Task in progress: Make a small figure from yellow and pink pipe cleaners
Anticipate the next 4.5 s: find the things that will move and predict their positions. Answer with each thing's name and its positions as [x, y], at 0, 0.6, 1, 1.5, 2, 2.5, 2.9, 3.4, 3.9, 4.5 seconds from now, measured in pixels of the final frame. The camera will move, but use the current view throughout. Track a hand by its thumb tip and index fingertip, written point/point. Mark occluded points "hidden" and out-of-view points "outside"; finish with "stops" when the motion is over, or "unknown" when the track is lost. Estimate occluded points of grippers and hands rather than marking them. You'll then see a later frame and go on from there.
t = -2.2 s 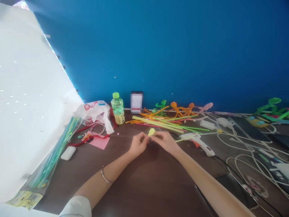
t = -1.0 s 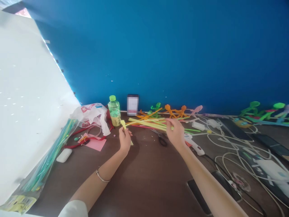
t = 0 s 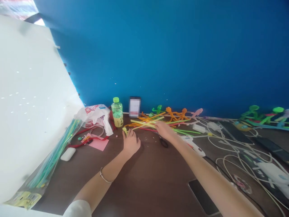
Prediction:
yellow pipe cleaner figure: [125, 131] [138, 144] stops
yellow pipe cleaner: [151, 123] [158, 157] [146, 146] [145, 139] [144, 140] [148, 139] [145, 139] [144, 139] [143, 140] [155, 141]
left hand: [137, 138]/[136, 132] [145, 134]/[148, 136] [141, 133]/[142, 129] [141, 132]/[143, 130] [140, 132]/[142, 130] [137, 130]/[139, 131] [135, 129]/[136, 129] [133, 129]/[134, 128] [133, 128]/[134, 129] [137, 130]/[138, 130]
right hand: [156, 126]/[155, 129] [154, 151]/[148, 148] [149, 144]/[147, 147] [150, 147]/[150, 154] [149, 149]/[149, 156] [157, 142]/[156, 148] [154, 146]/[154, 146] [154, 145]/[152, 148] [152, 148]/[151, 151] [161, 142]/[162, 145]

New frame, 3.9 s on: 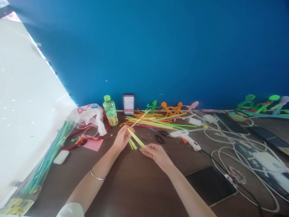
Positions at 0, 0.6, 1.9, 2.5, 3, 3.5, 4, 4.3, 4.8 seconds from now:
yellow pipe cleaner: [136, 138] [149, 138] hidden hidden hidden hidden hidden hidden hidden
pink pipe cleaner: hidden hidden hidden hidden hidden [192, 118] [177, 129] [156, 143] [142, 138]
left hand: [127, 127]/[127, 127] [130, 128]/[132, 128] [126, 119]/[126, 119] [145, 126]/[145, 127] [144, 110]/[145, 112] [160, 114]/[162, 115] [148, 121]/[154, 123] [146, 125]/[148, 124] [142, 133]/[145, 132]
right hand: [145, 146]/[145, 149] [155, 139]/[156, 141] [216, 146]/[212, 140] [211, 208]/[194, 175] [222, 212]/[200, 181] [194, 143]/[188, 134] [184, 128]/[176, 129] [163, 140]/[159, 133] [146, 148]/[145, 138]

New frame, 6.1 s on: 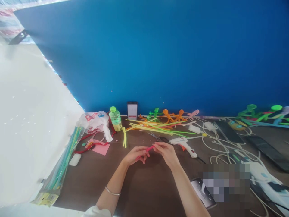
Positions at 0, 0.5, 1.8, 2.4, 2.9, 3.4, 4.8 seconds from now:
pink pipe cleaner: [148, 149] [150, 144] [145, 146] [139, 147] [139, 146] [151, 151] [159, 158]
left hand: [147, 152]/[151, 150] [142, 146]/[143, 149] [147, 149]/[146, 141] [145, 146]/[146, 143] [142, 144]/[146, 145] [154, 160]/[154, 165] [148, 160]/[149, 159]
right hand: [155, 146]/[155, 143] [162, 144]/[162, 142] [159, 150]/[160, 148] [152, 151]/[152, 148] [149, 155]/[146, 155] [152, 142]/[150, 145] [166, 157]/[167, 163]

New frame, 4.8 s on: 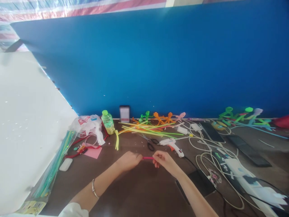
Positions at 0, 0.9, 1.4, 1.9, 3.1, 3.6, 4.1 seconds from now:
pink pipe cleaner: [148, 158] [131, 142] [129, 143] [127, 139] [137, 146] [131, 144] [135, 152]
black-handled scissors: [150, 143] [149, 143] [142, 148] [145, 147] [142, 150] [149, 147] [141, 144]
left hand: [138, 160]/[139, 160] [128, 144]/[128, 151] [126, 145]/[126, 151] [124, 144]/[125, 149] [132, 152]/[134, 154] [128, 149]/[130, 154] [132, 153]/[134, 160]
right hand: [153, 156]/[155, 162] [149, 153]/[146, 149] [147, 154]/[143, 146] [146, 152]/[147, 154] [145, 148]/[140, 157] [147, 144]/[149, 151] [136, 146]/[138, 146]

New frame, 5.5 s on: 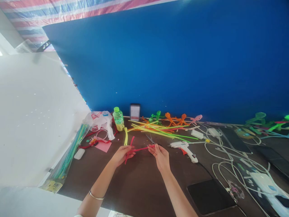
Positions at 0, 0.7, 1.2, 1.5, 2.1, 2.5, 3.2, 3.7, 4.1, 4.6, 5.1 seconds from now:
pink pipe cleaner: [141, 149] [138, 149] [139, 147] [139, 154] [143, 157] [142, 155] [145, 152] [144, 152] [143, 152] [142, 150] [138, 153]
short pink pipe cleaner piece: [130, 149] [127, 142] [105, 145] stops
left hand: [132, 147]/[134, 147] [128, 148]/[128, 147] [131, 150]/[133, 150] [133, 144]/[136, 143] [145, 156]/[147, 162] [145, 156]/[146, 154] [141, 153]/[142, 150] [139, 153]/[140, 152] [138, 153]/[140, 154] [136, 149]/[137, 149] [138, 152]/[139, 149]
right hand: [156, 144]/[153, 145] [154, 146]/[154, 148] [153, 148]/[152, 149] [147, 154]/[146, 154] [147, 152]/[148, 151] [149, 149]/[150, 149] [150, 151]/[151, 149] [151, 151]/[152, 149] [151, 150]/[151, 149] [150, 150]/[149, 148] [140, 153]/[139, 156]

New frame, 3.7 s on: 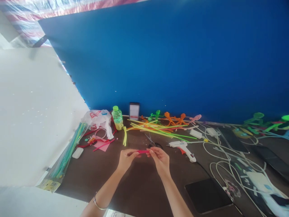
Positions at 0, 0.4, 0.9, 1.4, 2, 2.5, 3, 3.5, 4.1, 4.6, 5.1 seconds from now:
yellow pipe cleaner figure: [125, 134] [125, 134] [125, 134] [125, 134] [125, 134] [125, 134] [125, 134] [125, 134] [125, 134] [126, 131] [134, 131]
pink pipe cleaner: [143, 152] [142, 151] [141, 149] [137, 152] [124, 151] [111, 150] [102, 146] [102, 146] [102, 144] [139, 139] [140, 142]
left hand: [138, 152]/[139, 151] [137, 152]/[139, 153] [135, 148]/[136, 149] [136, 152]/[138, 149] [119, 153]/[122, 153] [92, 150]/[95, 148] [94, 154]/[95, 153] [93, 152]/[95, 152] [94, 152]/[96, 151] [124, 136]/[125, 138] [135, 137]/[134, 136]
right hand: [150, 150]/[151, 149] [150, 149]/[150, 148] [149, 150]/[148, 147] [139, 153]/[138, 156] [132, 152]/[130, 154] [120, 146]/[119, 148] [114, 147]/[112, 149] [116, 144]/[113, 145] [114, 146]/[112, 143] [145, 144]/[144, 145] [148, 148]/[145, 147]

